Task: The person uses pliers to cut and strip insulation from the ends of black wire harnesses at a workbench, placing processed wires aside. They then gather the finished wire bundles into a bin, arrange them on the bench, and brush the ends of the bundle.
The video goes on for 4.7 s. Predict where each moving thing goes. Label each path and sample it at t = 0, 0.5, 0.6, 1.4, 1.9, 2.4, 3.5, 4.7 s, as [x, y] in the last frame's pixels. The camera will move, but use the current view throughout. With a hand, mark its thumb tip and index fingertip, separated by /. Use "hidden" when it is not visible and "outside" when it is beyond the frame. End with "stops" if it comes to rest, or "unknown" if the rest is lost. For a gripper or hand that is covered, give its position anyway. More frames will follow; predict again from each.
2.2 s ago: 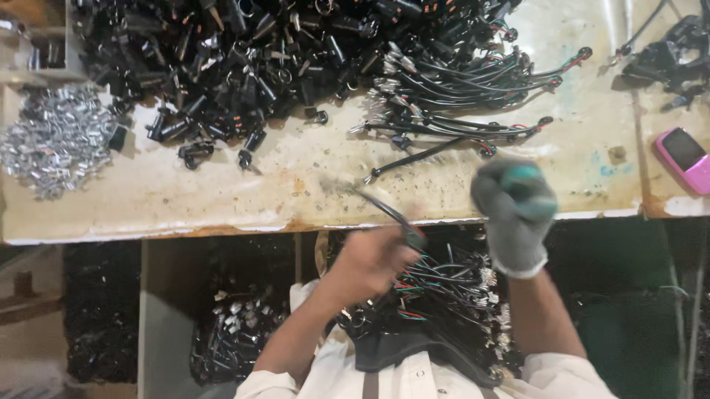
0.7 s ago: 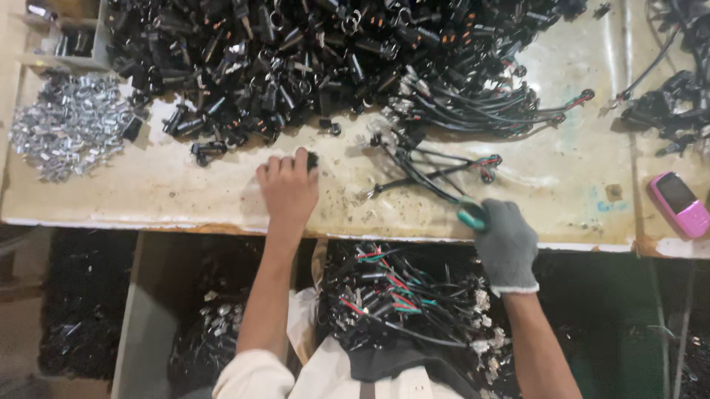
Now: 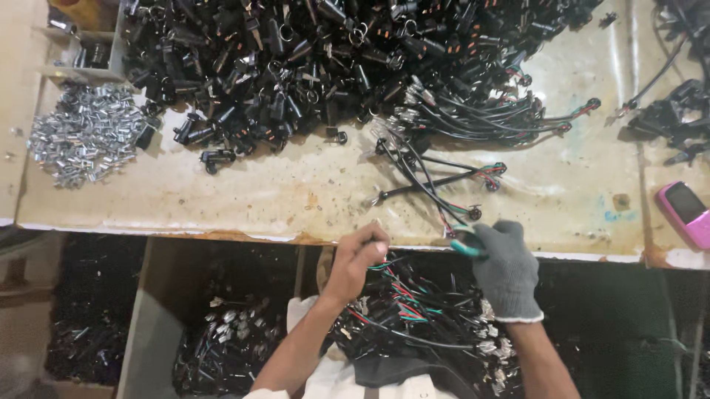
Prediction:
teal-handled pliers: [466, 243] [488, 212] [507, 225] [543, 272] [469, 236] [455, 267] [500, 286] [521, 208]
black wire harness: hidden [442, 176] [438, 179] [401, 216] [481, 354] hidden hidden hidden
black wire harness: [424, 186] [424, 186] [424, 186] [424, 186] [424, 186] [444, 213] [452, 220] [495, 366]
black ignition switch: [373, 244] [395, 253] [397, 257] [417, 266] hidden hidden hidden hidden
black ignition switch: hidden hidden hidden hidden hidden [288, 190] [453, 285] hidden
left hand: [383, 248]/[384, 251] [402, 263]/[403, 244] [403, 265]/[408, 249] [444, 274]/[444, 256] [413, 343]/[429, 319] [302, 202]/[295, 180] [461, 288]/[458, 270] [434, 330]/[448, 297]
right hand: [470, 244]/[477, 231] [477, 226]/[479, 194] [478, 230]/[480, 207] [514, 266]/[522, 264] [475, 238]/[471, 217] [465, 274]/[461, 251] [471, 281]/[475, 278] [518, 216]/[523, 194]

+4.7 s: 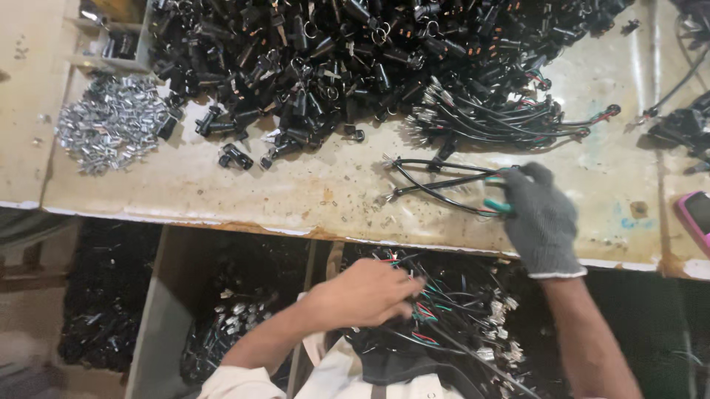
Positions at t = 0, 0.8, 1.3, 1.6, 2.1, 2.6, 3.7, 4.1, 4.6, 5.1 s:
teal-handled pliers: [499, 194] [443, 232] [448, 242] [488, 213] [469, 250] [474, 200] [443, 209] [438, 226] [425, 222] [405, 290]
black wire harness: [435, 195] [403, 188] [407, 194] [400, 195] [363, 202] hidden hidden hidden hidden hidden
black wire harness: [446, 165] [423, 166] [417, 158] [417, 158] [417, 158] [400, 150] [397, 163] [381, 174] [389, 184] [388, 188]
black ignition switch: hidden [319, 166] [360, 243] [384, 248] [391, 249] hidden hidden hidden hidden hidden
black ignition switch: hidden hidden hidden hidden hidden hidden [325, 229] [352, 242] [355, 235] [375, 252]
left hand: [410, 314]/[425, 282] [330, 172]/[317, 154] [366, 229]/[373, 240] [390, 255]/[400, 246] [405, 257]/[408, 245] [403, 285]/[421, 237] [350, 245]/[339, 214] [366, 242]/[367, 240] [356, 243]/[364, 229] [389, 256]/[395, 246]
right hand: [497, 202]/[501, 180] [453, 242]/[451, 218] [452, 247]/[456, 232] [453, 236]/[462, 229] [436, 243]/[440, 241] [450, 203]/[454, 190] [446, 216]/[453, 207] [442, 235]/[434, 206] [439, 225]/[446, 213] [400, 269]/[404, 268]

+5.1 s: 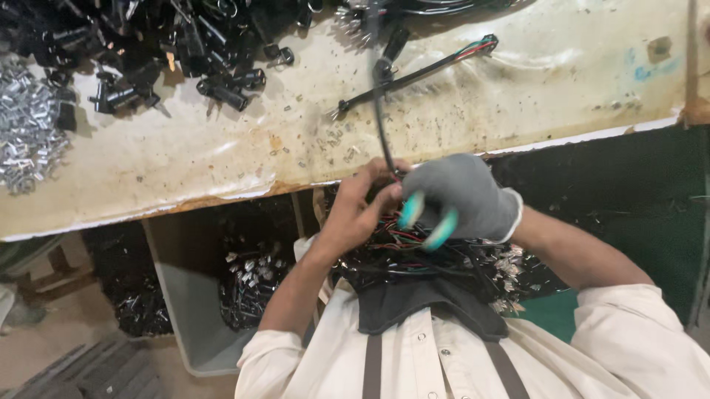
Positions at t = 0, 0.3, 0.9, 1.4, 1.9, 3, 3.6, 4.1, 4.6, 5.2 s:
teal-handled pliers: [426, 219] [566, 187] [474, 95] [500, 93] [434, 223] [444, 14] [513, 41] [475, 123] [500, 139] [586, 157]
bundle of black wire harnesses: [433, 4] [433, 4] [433, 4] [433, 4] hidden outside [395, 65] stops
black wire harness: [378, 111] [342, 186] hidden hidden hidden hidden hidden hidden hidden hidden
black wire harness: [416, 75] [416, 75] [411, 84] [427, 66] [373, 121] hidden hidden hidden hidden hidden
black wire harness: hidden hidden hidden hidden hidden hidden hidden [406, 97] [399, 106] [377, 136]
black ignition switch: [393, 47] [393, 47] [393, 47] [390, 103] [410, 177] hidden hidden hidden hidden hidden
black ignition switch: hidden hidden hidden hidden hidden hidden [253, 108] [287, 141] [399, 173] [416, 195]
left hand: [400, 187]/[404, 173] [400, 201]/[403, 180] [393, 235]/[389, 206] [383, 113]/[396, 86] [421, 178]/[429, 168] [375, 240]/[376, 202] [258, 133]/[254, 97] [291, 147]/[276, 116] [406, 180]/[415, 156] [422, 202]/[419, 173]
right hand: [415, 199]/[420, 197] [465, 195]/[479, 208] [476, 96]/[482, 84] [468, 102]/[475, 87] [441, 190]/[434, 182] [424, 32]/outside [513, 48]/[504, 29] [485, 124]/[491, 110] [460, 132]/[467, 109] [513, 165]/[505, 154]

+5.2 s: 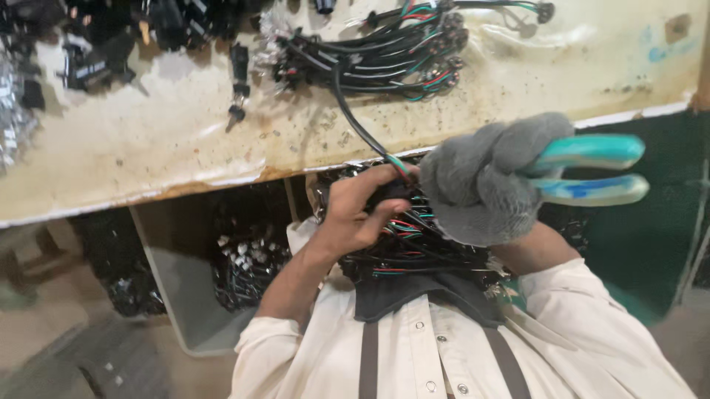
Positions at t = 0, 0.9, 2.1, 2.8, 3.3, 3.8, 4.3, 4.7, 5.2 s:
teal-handled pliers: [560, 172] [515, 65] [611, 171] [553, 100] [529, 71] [495, 79] [508, 99] [524, 102] [528, 201]
black wire harness: [357, 127] [457, 234] hidden hidden hidden hidden hidden hidden hidden
black wire harness: [494, 4] [487, 20] [413, 91] [503, 266] hidden hidden hidden hidden hidden
black wire harness: hidden hidden hidden hidden [477, 24] [466, 35] [482, 29] [485, 32] [438, 103]
black ignition switch: hidden hidden hidden hidden hidden [356, 64] [349, 178] [400, 228] [386, 184]
left hand: [400, 200]/[397, 171] outside [428, 192]/[434, 162] [401, 287]/[396, 254] outside [382, 86]/[364, 49] [363, 199]/[342, 176] [409, 259]/[399, 189] [399, 205]/[408, 170]
right hand: [487, 176]/[480, 163] [518, 59]/[533, 59] [510, 163]/[495, 156] unknown

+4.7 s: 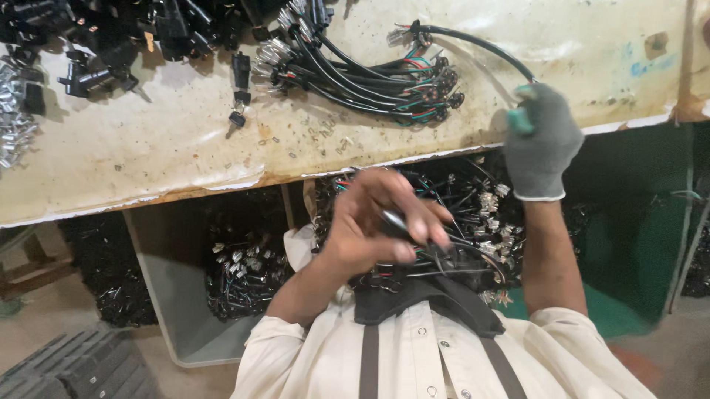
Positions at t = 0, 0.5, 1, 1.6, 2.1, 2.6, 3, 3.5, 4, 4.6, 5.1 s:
teal-handled pliers: [521, 111] [528, 203] [533, 191] [543, 100] [510, 135] [507, 133] [454, 170] [455, 236] [540, 170] [615, 131] [477, 90]
black wire harness: [484, 44] [440, 108] [368, 115] [576, 309] hidden hidden hidden hidden hidden hidden hidden
black wire harness: hidden hidden hidden hidden hidden hidden [413, 82] [461, 96] [404, 116] [413, 121] hidden
black ignition switch: [404, 227] [388, 187] [393, 188] hidden hidden hidden hidden hidden hidden hidden hidden
black ignition switch: [241, 73] [241, 73] [241, 73] [241, 73] [248, 75] [237, 113] [346, 162] [405, 182] [402, 190] [426, 193] hidden
left hand: [412, 258]/[403, 187] [400, 207]/[410, 173] [407, 203]/[407, 173] [412, 235]/[434, 193] [279, 91]/[236, 51] [220, 110]/[228, 83] [349, 169]/[361, 149] [413, 183]/[418, 165] [421, 196]/[423, 175] [441, 204]/[450, 151] [344, 190]/[360, 163]
right hand: [520, 101]/[534, 87] [452, 197]/[456, 189] [445, 189]/[443, 182] [496, 106]/[494, 98] [487, 85]/[486, 80] [499, 124]/[506, 115] [462, 161]/[463, 143] [444, 199]/[442, 193] [488, 157]/[496, 170] [476, 130]/[485, 124] [486, 94]/[477, 65]

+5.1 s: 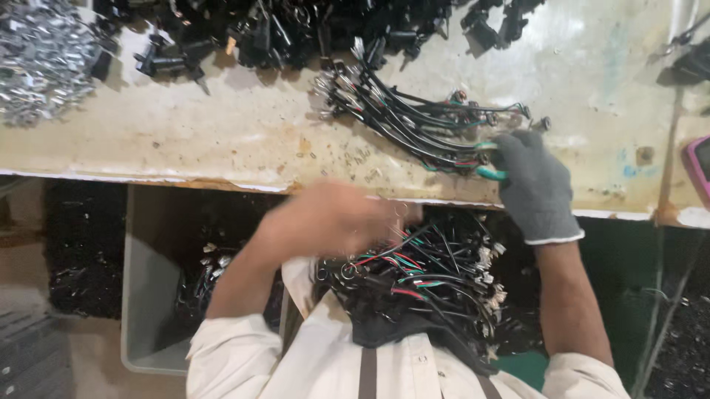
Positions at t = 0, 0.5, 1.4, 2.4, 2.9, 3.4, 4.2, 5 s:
teal-handled pliers: [490, 162] [546, 180] [477, 217] [525, 229] [537, 144] [477, 196] [533, 225] [547, 137]
black wire harness: hidden hidden [437, 155] [399, 153] [522, 270] hidden hidden hidden
black wire harness: hidden hidden hidden hidden hidden [425, 136] [461, 131] [466, 125]
black ignition switch: hidden [304, 53] [357, 200] [419, 219] hidden hidden hidden hidden
black ignition switch: hidden hidden hidden hidden hidden [376, 47] [423, 198] hidden
left hand: [359, 221]/[379, 199] [321, 57]/[304, 33] [365, 196]/[372, 197] [428, 232]/[435, 206] [412, 253]/[439, 201] [388, 57]/[373, 19] [428, 206]/[439, 191] [421, 259]/[451, 210]
right hand: [497, 167]/[495, 142] [528, 174]/[536, 157] [485, 213]/[486, 192] [474, 220]/[478, 214] [494, 144]/[508, 131] [496, 198]/[498, 178] [476, 203]/[485, 199] [497, 142]/[512, 130]

